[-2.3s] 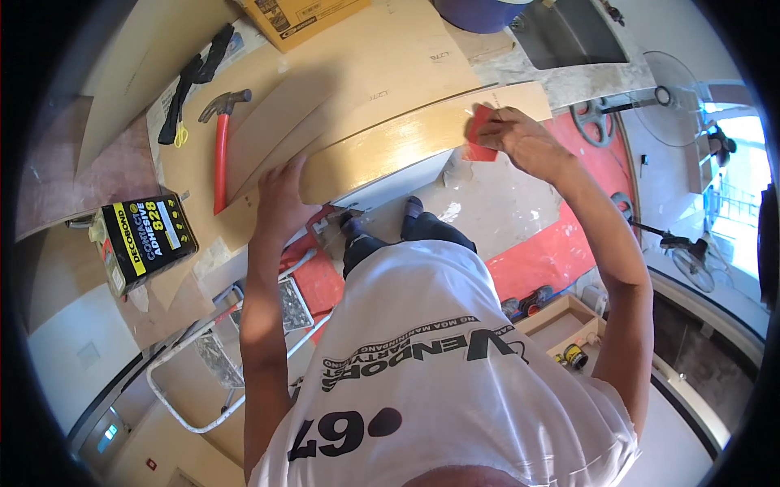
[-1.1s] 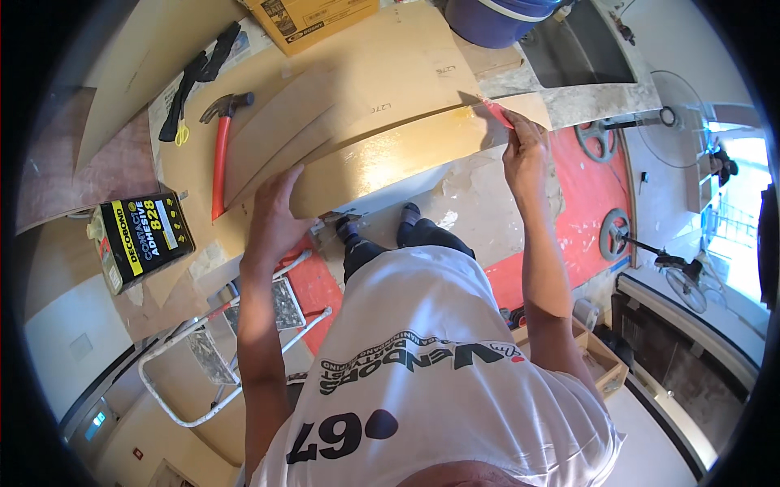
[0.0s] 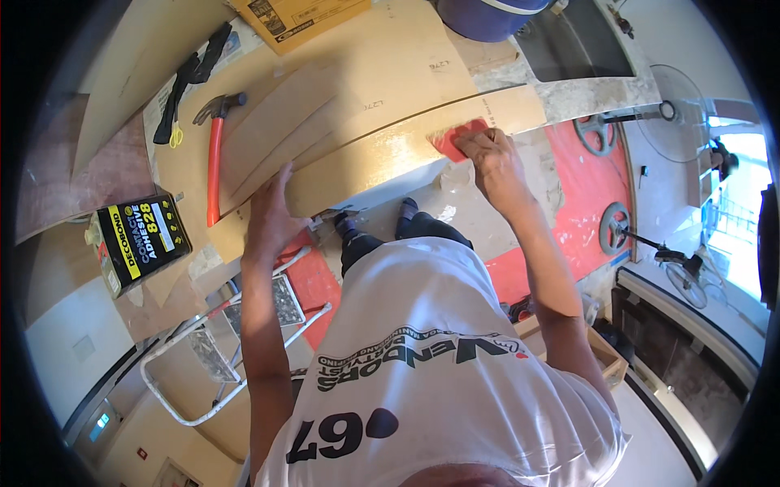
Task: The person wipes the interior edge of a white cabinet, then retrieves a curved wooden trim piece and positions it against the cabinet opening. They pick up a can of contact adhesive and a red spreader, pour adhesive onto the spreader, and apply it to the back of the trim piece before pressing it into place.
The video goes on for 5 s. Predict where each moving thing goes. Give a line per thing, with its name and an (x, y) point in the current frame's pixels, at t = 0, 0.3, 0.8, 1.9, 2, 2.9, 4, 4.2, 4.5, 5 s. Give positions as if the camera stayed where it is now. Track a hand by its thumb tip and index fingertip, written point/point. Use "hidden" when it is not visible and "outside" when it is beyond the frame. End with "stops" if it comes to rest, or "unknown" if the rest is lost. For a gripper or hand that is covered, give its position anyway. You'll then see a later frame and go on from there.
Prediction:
red plastic spreader: (457, 140) (510, 136) (482, 129) (475, 161) (489, 161) (553, 127) (542, 114) (525, 105) (518, 113) (518, 117)
long wooden trim strip: (380, 158) (379, 159) (370, 163) (371, 163) (372, 164) (379, 153) (350, 173) (352, 169) (345, 173) (322, 179)
left hand: (308, 214)/(290, 166) (300, 217)/(279, 171) (293, 226)/(270, 179) (292, 229)/(271, 181) (293, 230)/(272, 182) (275, 238)/(255, 189) (287, 233)/(260, 183) (323, 219)/(302, 154) (325, 217)/(316, 159) (309, 206)/(312, 159)
right hand: (478, 154)/(461, 137) (529, 161)/(518, 142) (498, 152)/(482, 128) (495, 179)/(475, 160) (509, 177)/(491, 158) (558, 140)/(553, 130) (556, 121)/(547, 113) (541, 111)/(529, 103) (534, 119)/(522, 110) (532, 120)/(523, 109)

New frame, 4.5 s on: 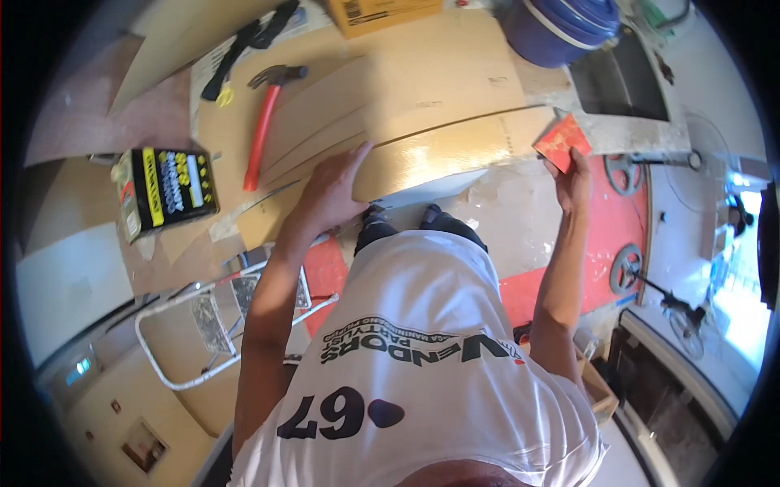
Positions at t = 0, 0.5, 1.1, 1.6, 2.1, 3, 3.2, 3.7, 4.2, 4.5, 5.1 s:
red plastic spreader: (562, 142) (562, 146) (561, 148) (559, 141) (557, 147) (544, 158) (435, 144) (246, 153) (244, 174) (253, 179) (241, 199)
black and yellow contact adhesive can: (166, 189) (166, 189) (166, 189) (166, 189) (166, 189) (166, 189) (159, 185) (148, 202) (174, 224) (179, 219) (169, 231)
long wooden trim strip: (396, 163) (354, 173) (367, 163) (383, 160) (385, 156) (181, 211) stops
left hand: (366, 202)/(372, 144) (355, 187)/(368, 143) (365, 192)/(365, 132) (369, 205)/(367, 134) (362, 194)/(369, 136) (188, 208)/(145, 249) (172, 188)/(134, 215) (163, 223)/(118, 211) (178, 258)/(139, 211) (184, 252)/(149, 205) (178, 264)/(148, 208)
right hand: (576, 151)/(566, 140) (574, 151)/(566, 139) (573, 155)/(566, 144) (572, 147)/(563, 135) (568, 153)/(560, 141) (555, 166)/(553, 153) (452, 145)/(446, 131) (251, 149)/(247, 139) (247, 165)/(239, 155) (254, 166)/(247, 161) (242, 190)/(233, 178)

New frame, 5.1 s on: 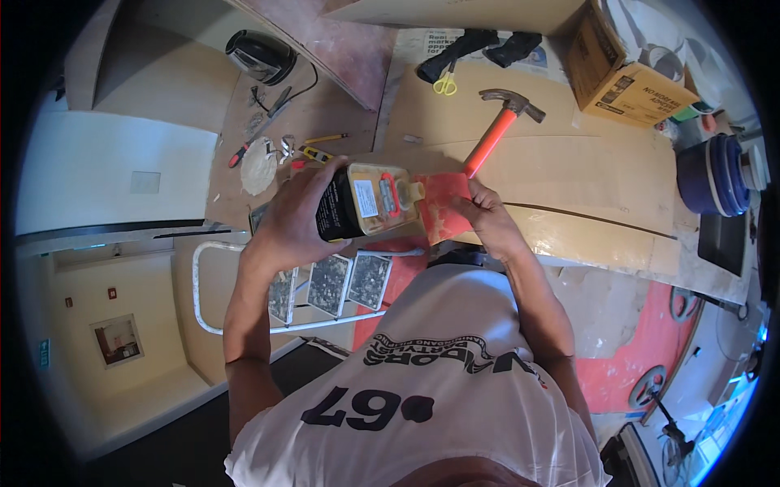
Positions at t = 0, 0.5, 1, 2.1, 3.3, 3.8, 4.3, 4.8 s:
red plastic spreader: (444, 206) (431, 212) (424, 217) (434, 145) (651, 269) (660, 259) stops
black and yellow contact adhesive can: (363, 201) (355, 209) (348, 222) (313, 150) (361, 161) stops
long wooden trim strip: (531, 230) (531, 230) (531, 230) (531, 230) (668, 268) stops
left hand: (344, 239)/(340, 158) (334, 245)/(329, 167) (330, 257)/(319, 183) (327, 170)/(263, 165) (555, 254)/(584, 208) (553, 254)/(580, 205) stops
right hand: (451, 198)/(441, 179) (436, 207)/(428, 199) (431, 211)/(421, 204) (454, 129)/(435, 118) (643, 281)/(652, 266) (656, 276)/(661, 264) stops

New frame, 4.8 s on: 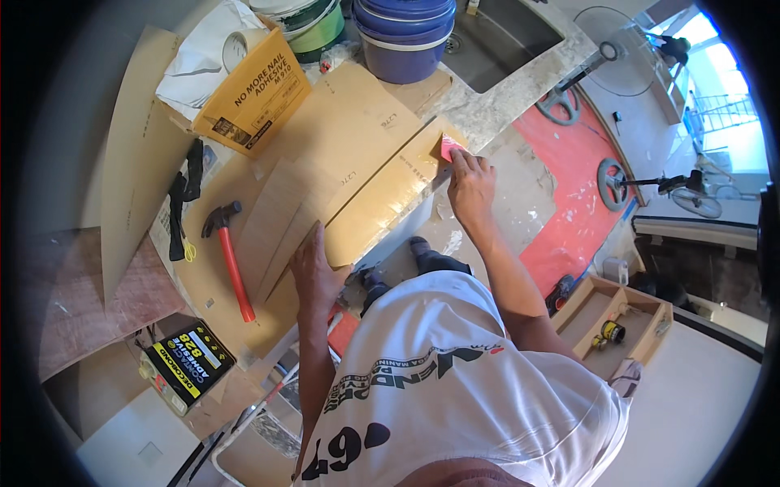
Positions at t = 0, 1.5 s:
red plastic spreader: (451, 149) (441, 129)
right hand: (458, 167)/(456, 148) (447, 152)/(445, 134)

